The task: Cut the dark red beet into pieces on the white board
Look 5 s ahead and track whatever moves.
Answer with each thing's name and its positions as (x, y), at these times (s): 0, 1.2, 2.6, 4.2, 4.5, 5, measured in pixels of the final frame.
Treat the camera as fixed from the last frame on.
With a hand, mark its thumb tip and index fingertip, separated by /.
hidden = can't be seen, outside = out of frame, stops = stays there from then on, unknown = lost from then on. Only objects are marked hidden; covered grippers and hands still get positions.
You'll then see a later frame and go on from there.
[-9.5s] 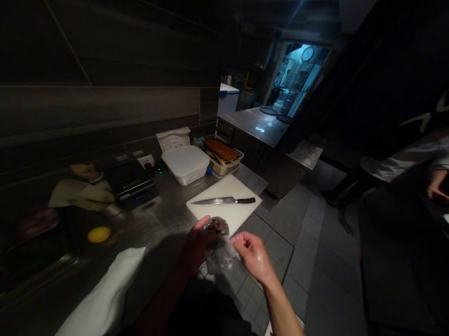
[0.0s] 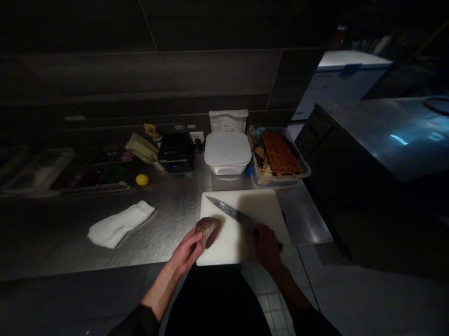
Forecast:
dark red beet: (208, 231) (225, 225) stops
black-handled kitchen knife: (241, 218) (248, 223) (229, 218) hidden (232, 231) (232, 230)
left hand: (203, 232)/(208, 222) (227, 233)/(219, 215) (229, 234)/(221, 219) (231, 201)/(233, 190) stops
right hand: (255, 236)/(255, 226) (260, 249)/(257, 241) (239, 260)/(242, 249) unknown

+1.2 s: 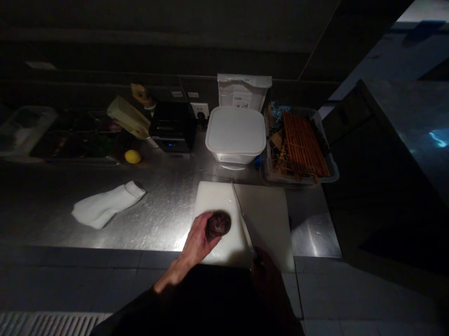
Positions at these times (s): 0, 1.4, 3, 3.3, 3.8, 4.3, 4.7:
black-handled kitchen knife: (246, 229) (224, 220) hidden (227, 234) stops
left hand: (220, 236)/(213, 215) (222, 238)/(215, 220) (230, 200)/(234, 186) (232, 201)/(236, 186) (230, 201)/(236, 187) (232, 202)/(236, 188) (229, 200)/(233, 187)
right hand: (255, 263)/(253, 249) (229, 272)/(234, 257) unknown

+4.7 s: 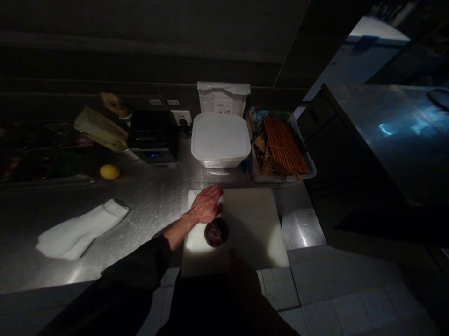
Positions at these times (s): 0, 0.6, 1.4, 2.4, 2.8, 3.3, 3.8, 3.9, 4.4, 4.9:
dark red beet: (217, 232) (217, 232) (216, 232) (202, 230) (206, 224) (213, 221) (214, 222) (215, 223) stops
black-handled kitchen knife: (222, 239) (221, 239) (218, 235) (256, 222) (241, 236) (247, 236) (246, 235) (245, 235) (225, 233) (224, 233)
left hand: (221, 206)/(224, 192) (222, 206)/(223, 190) (213, 240)/(202, 217) (204, 219)/(202, 234) (217, 213)/(205, 230) (209, 232)/(206, 218) (214, 235)/(215, 215) (213, 237)/(217, 216) (214, 236)/(211, 224) (214, 236)/(212, 223)
right hand: (225, 270)/(231, 254) (223, 267)/(228, 256) (219, 265)/(224, 256) (266, 248)/(264, 240) (254, 264)/(253, 252) (258, 264)/(255, 253) (258, 263)/(255, 253) (257, 263)/(254, 253) (245, 275)/(235, 250) (244, 273)/(232, 248)

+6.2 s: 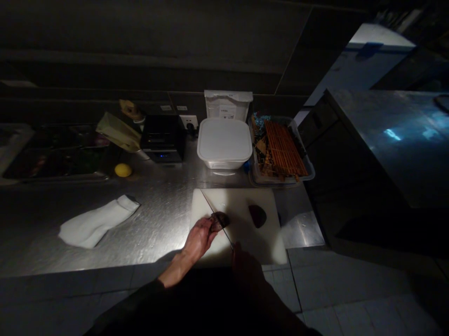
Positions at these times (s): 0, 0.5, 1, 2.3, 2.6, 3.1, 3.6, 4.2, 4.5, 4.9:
dark red beet: (219, 221) (219, 220) (220, 220) (248, 193) (245, 199) (245, 199) (245, 199) (245, 199) (245, 199) (226, 221)
black-handled kitchen knife: (224, 231) hidden hidden (288, 231) (295, 244) (288, 237) (295, 241) (311, 256) (298, 246) (257, 240)
dark red beet wedge: hidden hidden hidden (229, 218) (229, 218) (228, 217) (231, 205) (261, 200) stops
left hand: (216, 231)/(215, 222) (216, 231)/(215, 220) (215, 231)/(213, 215) (242, 201)/(248, 190) (227, 207)/(242, 194) (230, 226)/(230, 205) (237, 209)/(234, 205) (257, 194)/(256, 194) (241, 207)/(245, 195) (220, 228)/(226, 216)

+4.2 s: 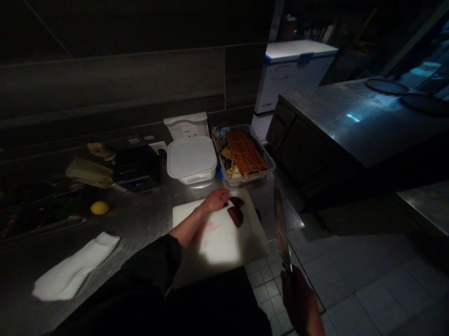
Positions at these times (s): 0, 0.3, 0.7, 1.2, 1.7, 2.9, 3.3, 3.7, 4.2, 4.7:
dark red beet: (220, 205) (220, 205) (203, 230) (202, 235) (203, 234) (203, 233) (193, 237) (191, 242) (197, 244) (200, 241)
black-handled kitchen knife: (283, 241) (271, 235) (237, 241) (220, 244) (217, 245) (216, 237) (228, 236) (224, 241) (224, 242) (225, 245)
left hand: (229, 197)/(230, 198) (218, 213)/(221, 201) (199, 238)/(203, 226) (201, 240)/(203, 233) (202, 240)/(206, 233) (201, 239)/(206, 231) (188, 235)/(193, 231) (184, 244)/(189, 236) (198, 253)/(197, 236) (198, 251)/(203, 233)
right hand: (285, 272)/(282, 273) (276, 266)/(274, 263) (251, 270)/(249, 261) (237, 276)/(229, 258) (237, 277)/(228, 259) (229, 266)/(223, 248) (239, 261)/(235, 245) (236, 268)/(234, 251) (238, 270)/(235, 252) (238, 271)/(235, 254)

